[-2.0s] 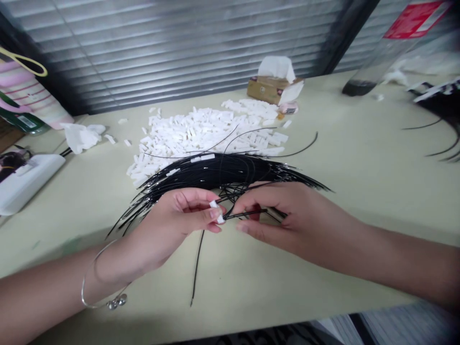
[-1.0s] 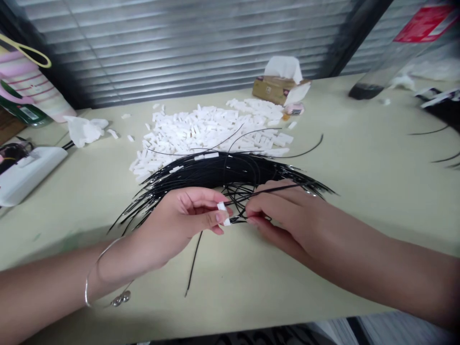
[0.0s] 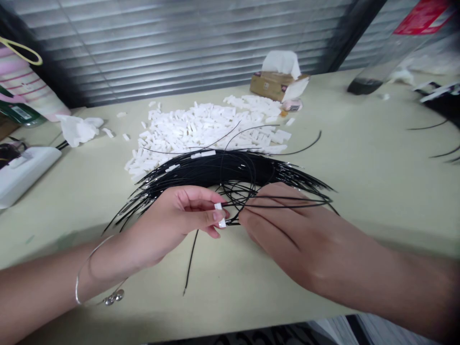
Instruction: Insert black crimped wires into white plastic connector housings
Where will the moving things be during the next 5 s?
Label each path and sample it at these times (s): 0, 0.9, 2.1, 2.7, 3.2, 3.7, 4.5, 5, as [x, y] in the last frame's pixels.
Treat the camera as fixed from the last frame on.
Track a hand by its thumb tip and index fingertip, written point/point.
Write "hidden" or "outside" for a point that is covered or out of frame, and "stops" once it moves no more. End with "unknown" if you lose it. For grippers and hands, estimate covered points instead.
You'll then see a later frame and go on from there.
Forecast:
right hand: [261, 223]/[244, 237] [257, 221]/[244, 234] [258, 239]/[238, 238] [248, 228]/[231, 233] [243, 230]/[240, 240] [258, 236]/[242, 238] [241, 220]/[240, 226] [240, 228]/[244, 237]

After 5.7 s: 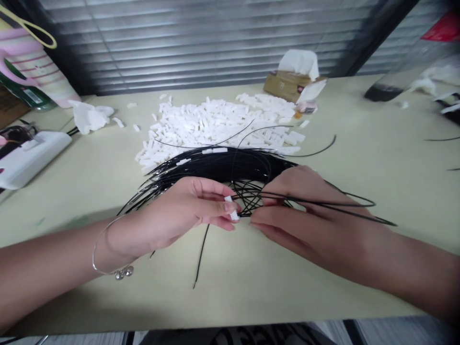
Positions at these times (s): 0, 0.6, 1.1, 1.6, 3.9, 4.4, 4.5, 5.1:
white connector housing with black wires: [231, 208] [230, 211] [221, 180] [215, 179] [211, 164] [201, 156] [203, 156] [208, 164]
left hand: [243, 208]/[237, 197] [247, 210]/[237, 205] [225, 179]/[225, 171] [218, 177]/[219, 168] [215, 161]/[215, 156] [204, 153]/[201, 150] [205, 153]/[202, 150] [213, 163]/[213, 159]
right hand: [261, 216]/[260, 223] [262, 216]/[258, 237] [257, 237]/[249, 241] [203, 256]/[207, 267] [229, 240]/[216, 245] [178, 221]/[180, 231] [180, 220]/[180, 229] [249, 216]/[234, 220]

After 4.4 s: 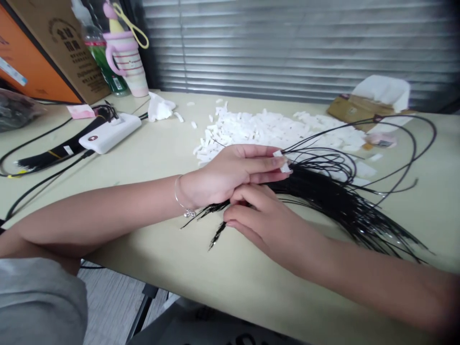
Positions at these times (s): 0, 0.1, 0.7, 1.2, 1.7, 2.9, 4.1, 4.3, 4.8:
white connector housing with black wires: [281, 162] [283, 163] [288, 172] [298, 192] [296, 225] [298, 219] [276, 159] [286, 158] [290, 160]
black crimped wire: hidden hidden [395, 223] [453, 223] [422, 183] [452, 165] hidden hidden hidden
bundle of black wires: [291, 184] [293, 185] [299, 177] stops
left hand: [283, 160]/[287, 157] [284, 161]/[287, 158] [292, 172]/[297, 168] [306, 196]/[301, 184] [298, 228]/[303, 224] [304, 223]/[308, 219] [282, 151]/[292, 149] [288, 154]/[296, 151] [286, 162]/[290, 159]
right hand: [233, 216]/[228, 226] [238, 215]/[231, 224] [324, 233]/[302, 233] [341, 231]/[337, 240] [343, 221]/[346, 226] [334, 221]/[328, 228] [288, 211]/[275, 203] [267, 229]/[253, 224] [243, 216]/[241, 214]

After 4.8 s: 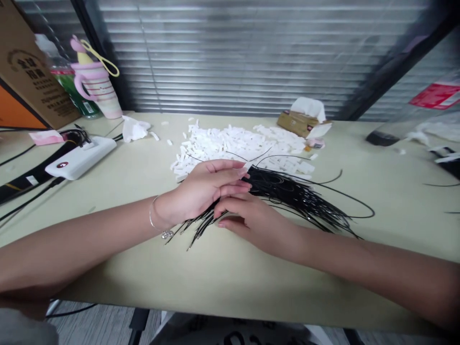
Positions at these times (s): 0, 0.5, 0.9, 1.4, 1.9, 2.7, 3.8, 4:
white connector housing with black wires: [246, 170] [244, 175] [240, 173] [243, 178] [256, 195] [258, 198] hidden hidden
black crimped wire: hidden [297, 212] [319, 201] [351, 174] [349, 156] [349, 157] hidden hidden
left hand: [244, 172]/[246, 169] [251, 176]/[246, 174] [244, 175]/[244, 173] [251, 179]/[248, 177] [265, 199]/[259, 193] [270, 203]/[260, 196] unknown
right hand: [220, 222]/[218, 221] [237, 223]/[224, 230] [270, 210]/[253, 208] [284, 196]/[272, 202] [293, 193]/[287, 208] [283, 194]/[276, 210] [450, 117]/[417, 135] outside

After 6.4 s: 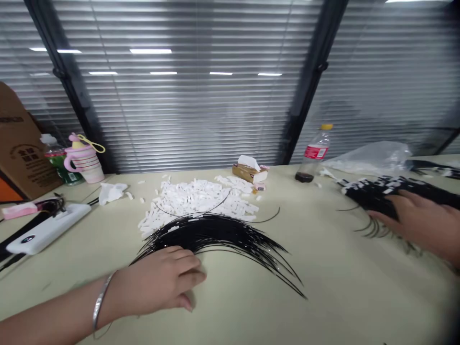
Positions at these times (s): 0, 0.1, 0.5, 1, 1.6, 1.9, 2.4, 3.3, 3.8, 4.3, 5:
white connector housing: hidden hidden hidden [191, 245] [202, 331] [208, 336] [204, 327] [199, 300] [214, 314] [179, 264] [215, 287]
bundle of black wires: [210, 231] [210, 231] [210, 231] [210, 231] [210, 231] [210, 231] [210, 231] [200, 228] [212, 224] stops
left hand: [197, 309]/[207, 278] [199, 300]/[207, 270] [197, 326]/[208, 284] [196, 250]/[196, 245] outside outside/[230, 331] [210, 327]/[217, 313] [203, 297]/[205, 298] [210, 296]/[215, 303] [180, 262]/[177, 275] [216, 296]/[218, 291]

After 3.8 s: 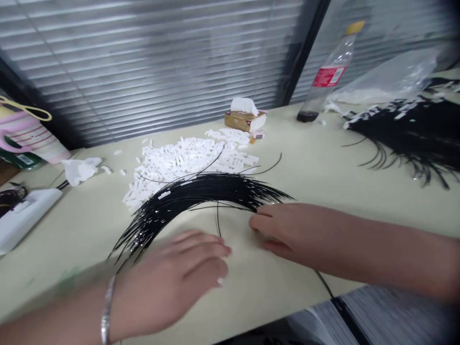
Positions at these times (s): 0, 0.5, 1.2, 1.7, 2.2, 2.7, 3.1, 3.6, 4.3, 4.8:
white connector housing: [221, 280] [174, 238] [218, 253] [214, 253] [209, 245] stops
black crimped wire: hidden hidden hidden hidden [206, 224] [202, 212] [183, 169] [199, 172] [264, 187] [251, 187]
left hand: [214, 265]/[221, 267] [174, 236]/[174, 249] [222, 262]/[222, 257] [209, 253]/[217, 255] [207, 246]/[212, 248] stops
right hand: [267, 238]/[264, 241] [250, 207]/[246, 214] [241, 227]/[243, 230] [255, 216]/[250, 222] [241, 232]/[238, 237] [236, 220]/[226, 221] [207, 227]/[214, 229] [210, 234]/[216, 232] [212, 238]/[214, 245] [233, 213]/[238, 213]

